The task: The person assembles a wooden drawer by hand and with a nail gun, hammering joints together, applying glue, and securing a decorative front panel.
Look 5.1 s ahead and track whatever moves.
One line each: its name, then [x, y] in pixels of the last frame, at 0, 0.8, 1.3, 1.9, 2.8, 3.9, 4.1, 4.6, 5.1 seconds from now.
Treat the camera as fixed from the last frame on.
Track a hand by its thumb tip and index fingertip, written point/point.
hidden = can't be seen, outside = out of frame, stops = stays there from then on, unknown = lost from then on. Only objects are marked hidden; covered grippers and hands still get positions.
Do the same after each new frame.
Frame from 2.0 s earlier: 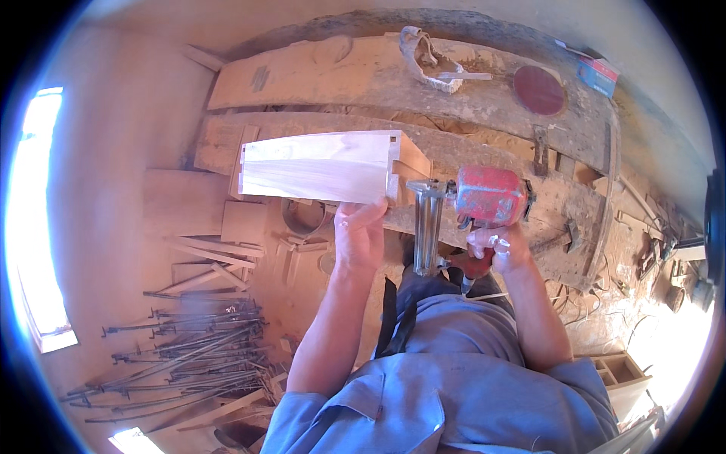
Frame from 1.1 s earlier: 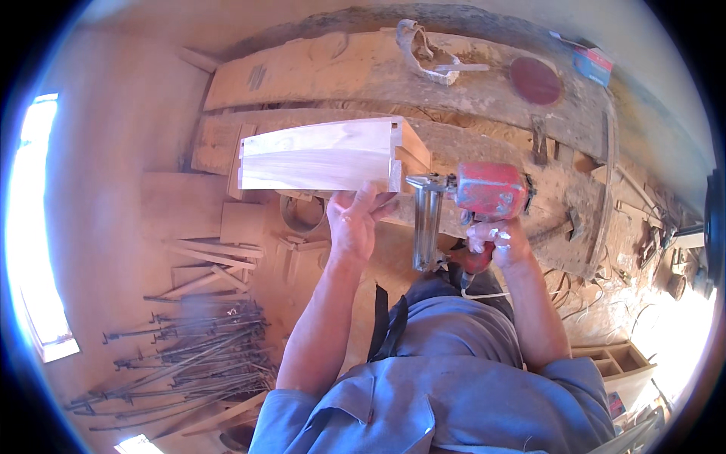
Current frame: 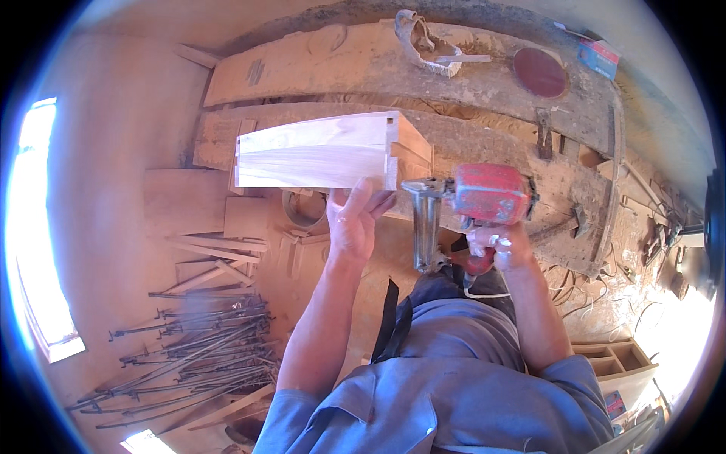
red pneumatic nail gun: [480, 204] [470, 176] [485, 177] [537, 165] [536, 156] stops
hatchet-style hammer with wooden handle: [565, 226] [565, 226] [565, 226] [565, 226] [565, 226] [565, 226] [565, 226] [577, 220] [599, 171]
left hand: [362, 182]/[359, 168] [362, 186]/[355, 171] [362, 189]/[353, 170] [290, 208]/[300, 196] [237, 115]/[256, 127] [339, 135]/[353, 111] [342, 138]/[357, 113] [351, 148]/[354, 107] [363, 148]/[349, 91]
right hand: [471, 235]/[469, 219] [469, 206]/[463, 191] [484, 203]/[484, 194] [540, 164]/[537, 156] [437, 180]/[461, 159] [551, 240]/[557, 239] [566, 230]/[565, 241] [579, 215]/[584, 222] [587, 186]/[590, 186]

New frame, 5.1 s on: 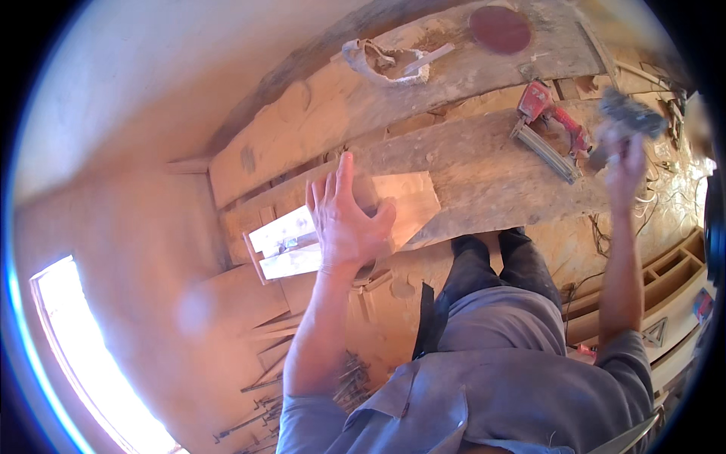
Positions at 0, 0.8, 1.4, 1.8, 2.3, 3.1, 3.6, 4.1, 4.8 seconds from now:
wooden drawer with carved front: [346, 226] [344, 228] [340, 229] [328, 231] [319, 234] [316, 236] [315, 236] [307, 236] [305, 236]
red pneumatic nail gun: [547, 120] [547, 120] [547, 120] [547, 120] [547, 120] [547, 120] [539, 121] [307, 184] [277, 248]
hatchet-style hammer with wooden handle: [619, 129] [425, 182] [419, 179] [419, 180] [386, 168] [509, 167] stops
left hand: [387, 205]/[345, 156] [380, 199]/[333, 150] [374, 201]/[324, 169] [388, 210]/[330, 183] [388, 206]/[327, 180] [387, 214]/[330, 183] [386, 211]/[329, 183] [382, 205]/[325, 178] [388, 204]/[328, 173]
right hand: [606, 131]/[609, 128] [420, 198]/[425, 187] [412, 197]/[422, 182] [415, 193]/[423, 179] [404, 177]/[389, 148] [530, 140]/[529, 131] [545, 121]/[546, 116] [391, 142]/[406, 127] [354, 200]/[364, 170]

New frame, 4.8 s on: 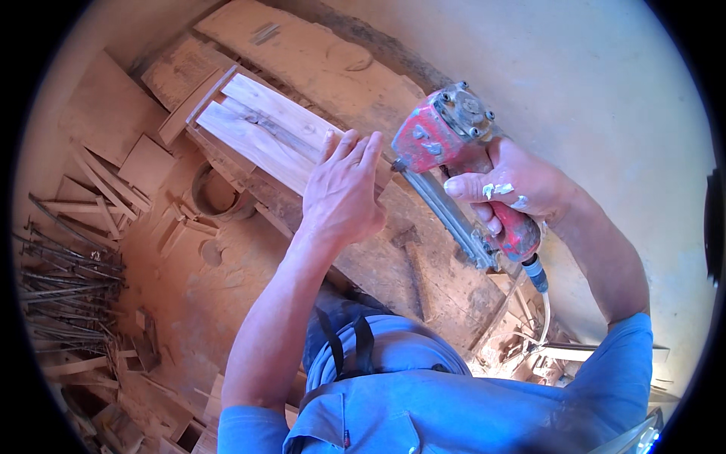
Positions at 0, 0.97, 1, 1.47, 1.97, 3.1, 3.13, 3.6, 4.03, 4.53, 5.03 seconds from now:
wooden drawer with carved front: [288, 138] [295, 151] [295, 151] [294, 152] [282, 155] [284, 151] [283, 151] [288, 149] [289, 148] [292, 149] [297, 146]
red pneumatic nail gun: [456, 159] [468, 251] [468, 254] [478, 244] [416, 231] [393, 217] [395, 213] [403, 200] [415, 188] [419, 186] [465, 240]
left hand: [370, 197]/[373, 133] [351, 226]/[345, 215] [351, 226]/[346, 215] [353, 225]/[348, 219] [318, 212]/[343, 201] [336, 196]/[342, 195] [335, 196]/[342, 195] [335, 196]/[343, 200] [335, 197]/[342, 196] [335, 197]/[342, 210] [328, 195]/[339, 202]
right hand: [448, 187]/[438, 174] [476, 260]/[467, 263] [476, 263]/[466, 266] [490, 252]/[477, 260] [455, 233]/[435, 230] [445, 215]/[434, 213] [451, 214]/[436, 208] [444, 198]/[436, 207] [465, 180]/[451, 195] [466, 181]/[452, 190] [460, 257]/[467, 242]

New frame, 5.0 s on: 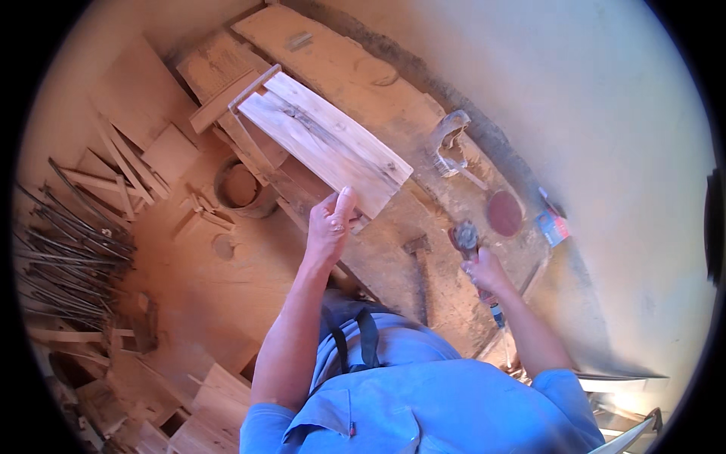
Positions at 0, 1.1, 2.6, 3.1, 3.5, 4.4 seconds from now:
wooden drawer with carved front: [323, 145] [322, 148] [323, 152] [338, 175] [320, 170] [282, 176]
red pneumatic nail gun: [470, 249] [468, 290] stops
hatchet-style hammer with wooden handle: [421, 267] [428, 260] [406, 247] [406, 279] [405, 286] [405, 286]
left hand: [347, 191]/[356, 200] [371, 142]/[368, 133] [371, 135]/[368, 125] [352, 128]/[349, 121] [350, 126]/[348, 121] [326, 202]/[342, 176]
right hand: [464, 266]/[472, 253] [413, 285]/[417, 285] [389, 267]/[404, 268] [392, 285]/[405, 277] [352, 228]/[372, 210] [337, 262]/[374, 260]

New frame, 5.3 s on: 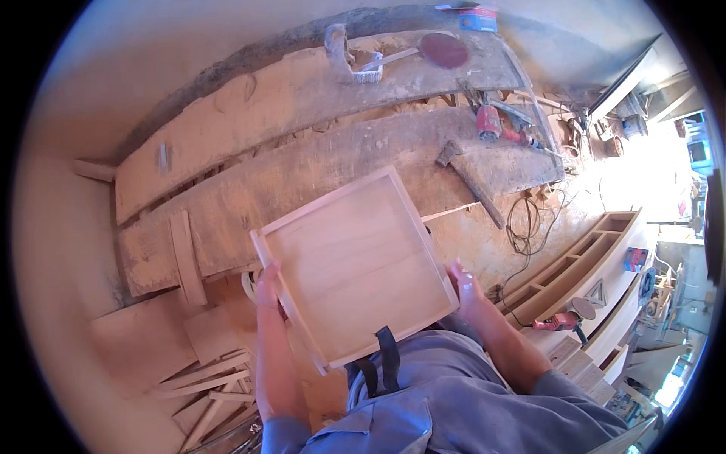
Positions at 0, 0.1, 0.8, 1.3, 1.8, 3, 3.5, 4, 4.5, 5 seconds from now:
wooden drawer with carved front: [355, 270] [354, 247] [315, 150] [323, 139] [325, 148] [348, 157] [318, 185] [311, 175] [297, 181] [285, 180]
hatchet-style hammer with wooden handle: [465, 176] [465, 176] [465, 176] [463, 188] [454, 88] [521, 184] [528, 258] [514, 242] [504, 153] [440, 189]
left hand: [272, 263]/[276, 257] [266, 262]/[267, 250] [231, 221]/[225, 197] [361, 94]/[340, 75] [373, 99]/[352, 76] [229, 145]/[250, 149] [297, 73]/[279, 116] [306, 99]/[286, 103] [327, 132]/[304, 107] [322, 136]/[301, 105]
right hand: [453, 260]/[430, 266] [455, 240]/[431, 243] [414, 170]/[408, 153] [465, 208]/[467, 199] [474, 123]/[487, 110] [506, 223]/[512, 223] [515, 276]/[515, 284] [509, 271]/[512, 273] [489, 226]/[506, 213] [466, 227]/[480, 206]

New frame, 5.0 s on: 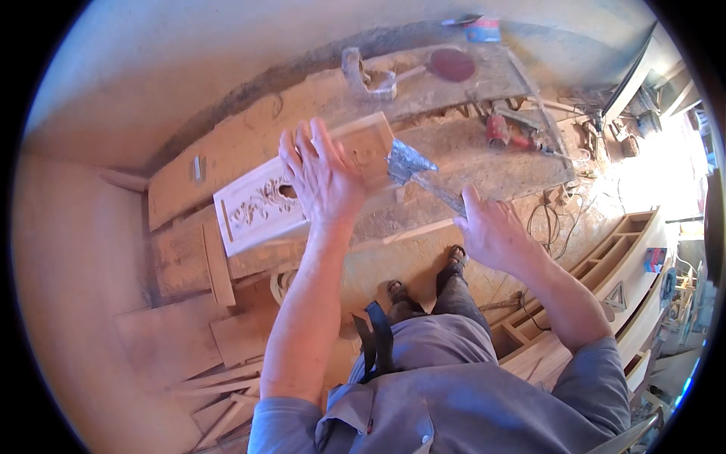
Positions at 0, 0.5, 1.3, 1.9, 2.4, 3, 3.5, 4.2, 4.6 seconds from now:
wooden drawer with carved front: [306, 187] [312, 175] [313, 153] [310, 152] [315, 151] [302, 153] [291, 155] [312, 157] [332, 148]
hatchet-style hammer with wooden handle: [436, 188] [457, 175] [459, 193] [459, 192] [459, 189] [466, 173] [278, 93] [234, 108] [241, 100]
left hand: [336, 150]/[317, 126] [334, 124]/[320, 110] [287, 77]/[274, 80] [282, 75]/[277, 79] [288, 70]/[282, 81] [327, 96]/[305, 95] [309, 104]/[295, 90] [318, 88]/[314, 76] [343, 72]/[336, 63]
right hand: [462, 221]/[473, 202] [472, 217]/[484, 206] [460, 213]/[461, 211] [459, 212]/[460, 209] [459, 211]/[463, 207] [469, 199]/[475, 193] [297, 122]/[298, 99] [245, 120]/[232, 92] [253, 117]/[244, 88]

